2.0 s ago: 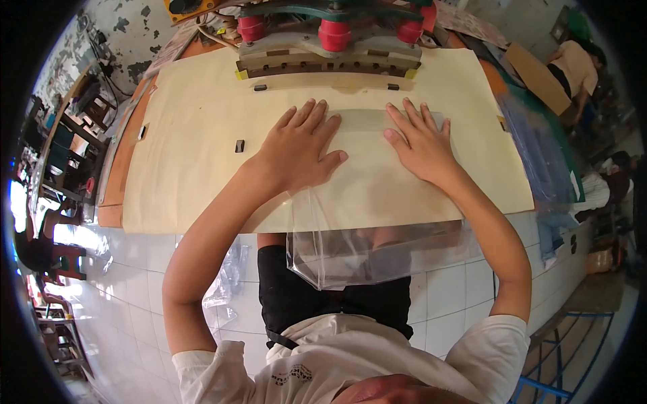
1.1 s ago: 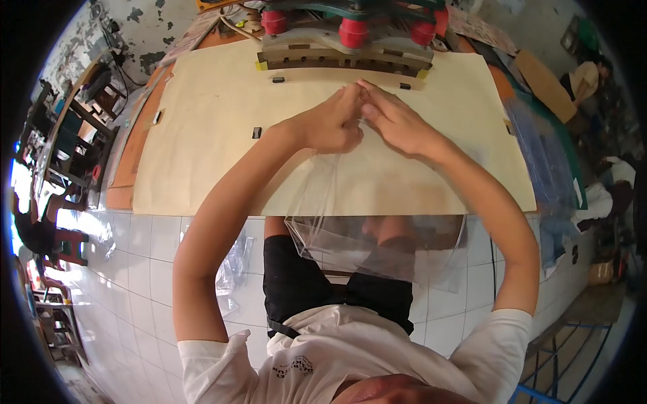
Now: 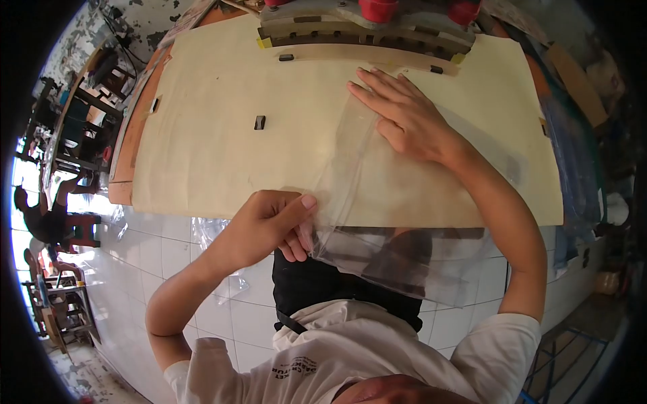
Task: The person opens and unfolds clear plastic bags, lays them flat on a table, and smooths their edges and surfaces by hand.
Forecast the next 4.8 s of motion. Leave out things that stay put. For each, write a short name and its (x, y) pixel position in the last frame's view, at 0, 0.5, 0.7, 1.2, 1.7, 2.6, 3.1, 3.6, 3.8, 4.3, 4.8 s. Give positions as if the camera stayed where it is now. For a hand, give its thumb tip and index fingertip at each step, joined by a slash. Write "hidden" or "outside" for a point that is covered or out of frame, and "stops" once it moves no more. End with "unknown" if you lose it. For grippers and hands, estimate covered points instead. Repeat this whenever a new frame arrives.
clear plastic bag: (414, 184) (414, 185) (415, 189) (418, 180) (418, 180) (392, 207) (393, 211) (387, 197) (389, 192) stops
left hand: (313, 194)/(307, 234) (298, 212)/(282, 230) (372, 213)/(356, 159) (372, 214)/(358, 159) (366, 216)/(357, 161) (340, 258)/(307, 228) (331, 247)/(280, 216) (287, 78)/(272, 83) (315, 74)/(300, 108) (307, 88)/(307, 105) (308, 97)/(300, 98)
right hand: (383, 118)/(355, 86) (384, 118)/(357, 84) (386, 118)/(354, 85) (370, 135)/(348, 97) (358, 134)/(345, 93) (393, 121)/(401, 85) (417, 131)/(427, 97) (432, 137)/(433, 103) stops

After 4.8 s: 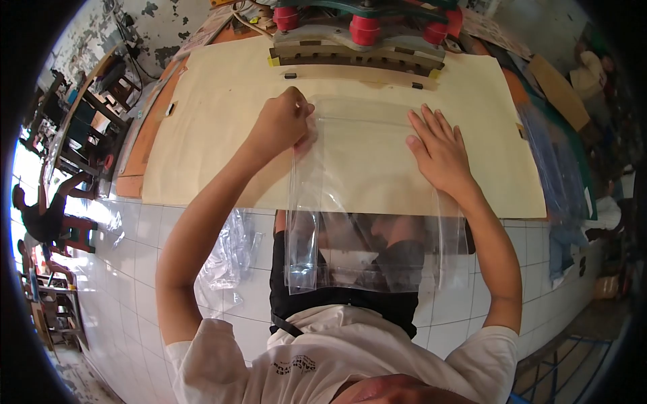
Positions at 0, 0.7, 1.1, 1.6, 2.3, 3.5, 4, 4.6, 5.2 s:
left hand: (308, 107)/(302, 108) (315, 96)/(304, 109) (314, 95)/(305, 106) (303, 101)/(310, 102) (308, 104)/(316, 103) (310, 104)/(314, 110) (306, 105)/(313, 107) (326, 101)/(309, 118) (325, 104)/(304, 117)
right hand: (412, 140)/(414, 114) (402, 141)/(401, 113) stops

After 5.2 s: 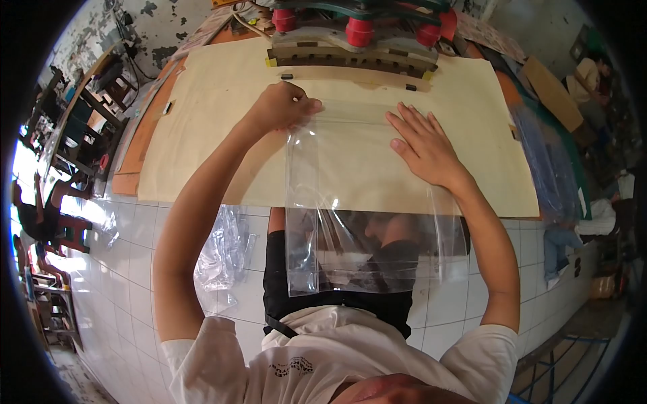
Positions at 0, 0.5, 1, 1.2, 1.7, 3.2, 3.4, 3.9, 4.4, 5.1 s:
clear plastic bag: (372, 192) (372, 196) (390, 198) (379, 197) (368, 182) (376, 180) (375, 180) (374, 188) (376, 188) (384, 181)
left hand: (320, 104)/(299, 117) (315, 133)/(300, 116) (339, 278)/(328, 247) (342, 254)/(326, 229) (276, 148)/(260, 124) (300, 105)/(279, 112) (299, 103)/(279, 111) (296, 105)/(277, 114) (300, 107)/(280, 114) (312, 112)/(295, 114)
right hand: (395, 143)/(391, 115) (420, 157)/(426, 131) (451, 167)/(462, 146) (449, 177)/(463, 156) (460, 163)/(464, 161) (438, 103)/(434, 127) (444, 103)/(434, 124) (438, 142)/(430, 146) (440, 143)/(437, 148) (429, 110)/(436, 120)

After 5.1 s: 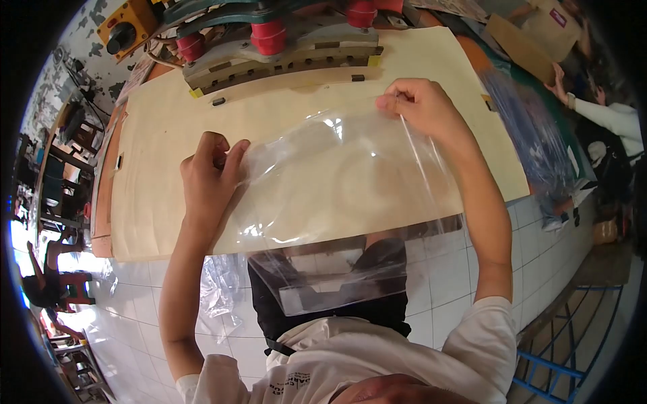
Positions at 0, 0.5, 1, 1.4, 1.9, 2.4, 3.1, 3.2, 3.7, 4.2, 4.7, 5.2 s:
clear plastic bag: (339, 202) (343, 215) (343, 215) (348, 218) (345, 218) (344, 217) (341, 196) (341, 194) (327, 196) (330, 198) (332, 197) (336, 205)
left hand: (241, 145)/(224, 152) (241, 156)/(235, 153) (240, 156)/(234, 155) (249, 163)/(244, 170) (259, 177)/(247, 175) (259, 176)/(246, 175) (239, 168)/(244, 168) (232, 163)/(242, 167) (237, 156)/(241, 155) (239, 156)/(238, 161) (239, 160)/(232, 168) (240, 161)/(225, 162)
right hand: (380, 104)/(391, 113) (392, 108)/(406, 118) (392, 114)/(404, 121) (391, 116)/(402, 118) (394, 118)/(401, 120) (397, 108)/(406, 127) (431, 100)/(423, 124) (435, 101)/(426, 123) (431, 96)/(422, 119) (416, 100)/(415, 121) (409, 109)/(405, 116) (401, 116)/(393, 106)

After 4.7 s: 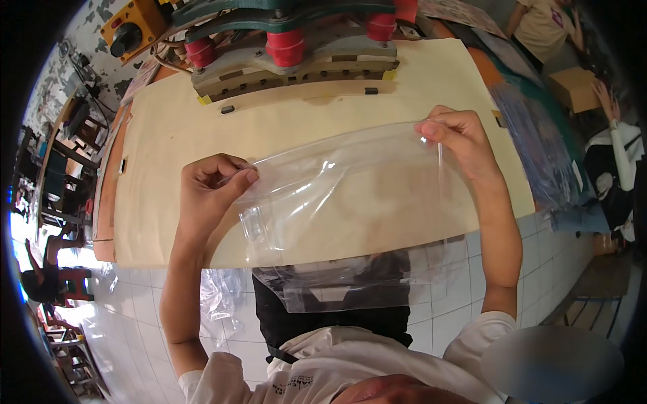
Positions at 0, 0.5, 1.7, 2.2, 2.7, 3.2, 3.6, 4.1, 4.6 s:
clear plastic bag: (346, 217) (349, 225) (347, 212) (346, 217) (347, 218) (351, 220) (351, 220) (351, 225) (328, 271)
left hand: (250, 175)/(243, 184) (251, 177)/(236, 177) (352, 168)/(335, 149) (340, 189)/(325, 137) (338, 190)/(324, 136) unknown
right hand: (425, 129)/(420, 136) (416, 136)/(408, 125) (406, 128)/(405, 128) (404, 129)/(407, 128) (403, 128)/(410, 124) (368, 166)/(367, 125) (383, 157)/(377, 123) (421, 138)/(427, 133) (389, 215)/(385, 178)

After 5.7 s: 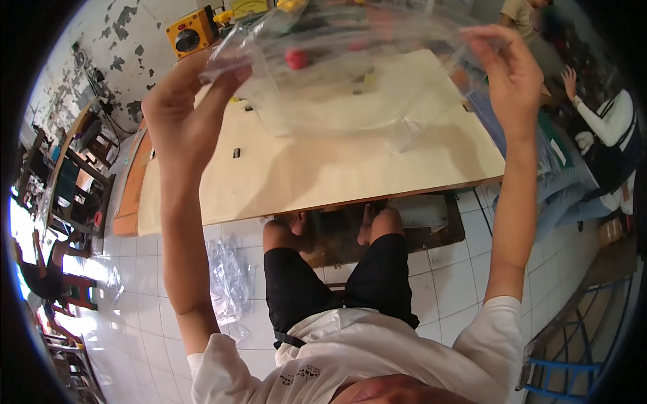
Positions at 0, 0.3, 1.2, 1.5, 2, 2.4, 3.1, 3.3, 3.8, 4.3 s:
clear plastic bag: (349, 71) (370, 144) (358, 178) (352, 175) (354, 158) (354, 162) (351, 158) (350, 156) (350, 160) (347, 152)
left hand: (233, 81)/(232, 60) (257, 183)/(265, 178) (340, 147)/(332, 120) (332, 138)/(322, 113) (340, 125)/(334, 101) unknown
right hand: (479, 49)/(477, 35) (503, 115)/(504, 112) (425, 117)/(409, 109) (406, 113)/(401, 104) (378, 100)/(383, 89) (374, 109)/(374, 91) unknown

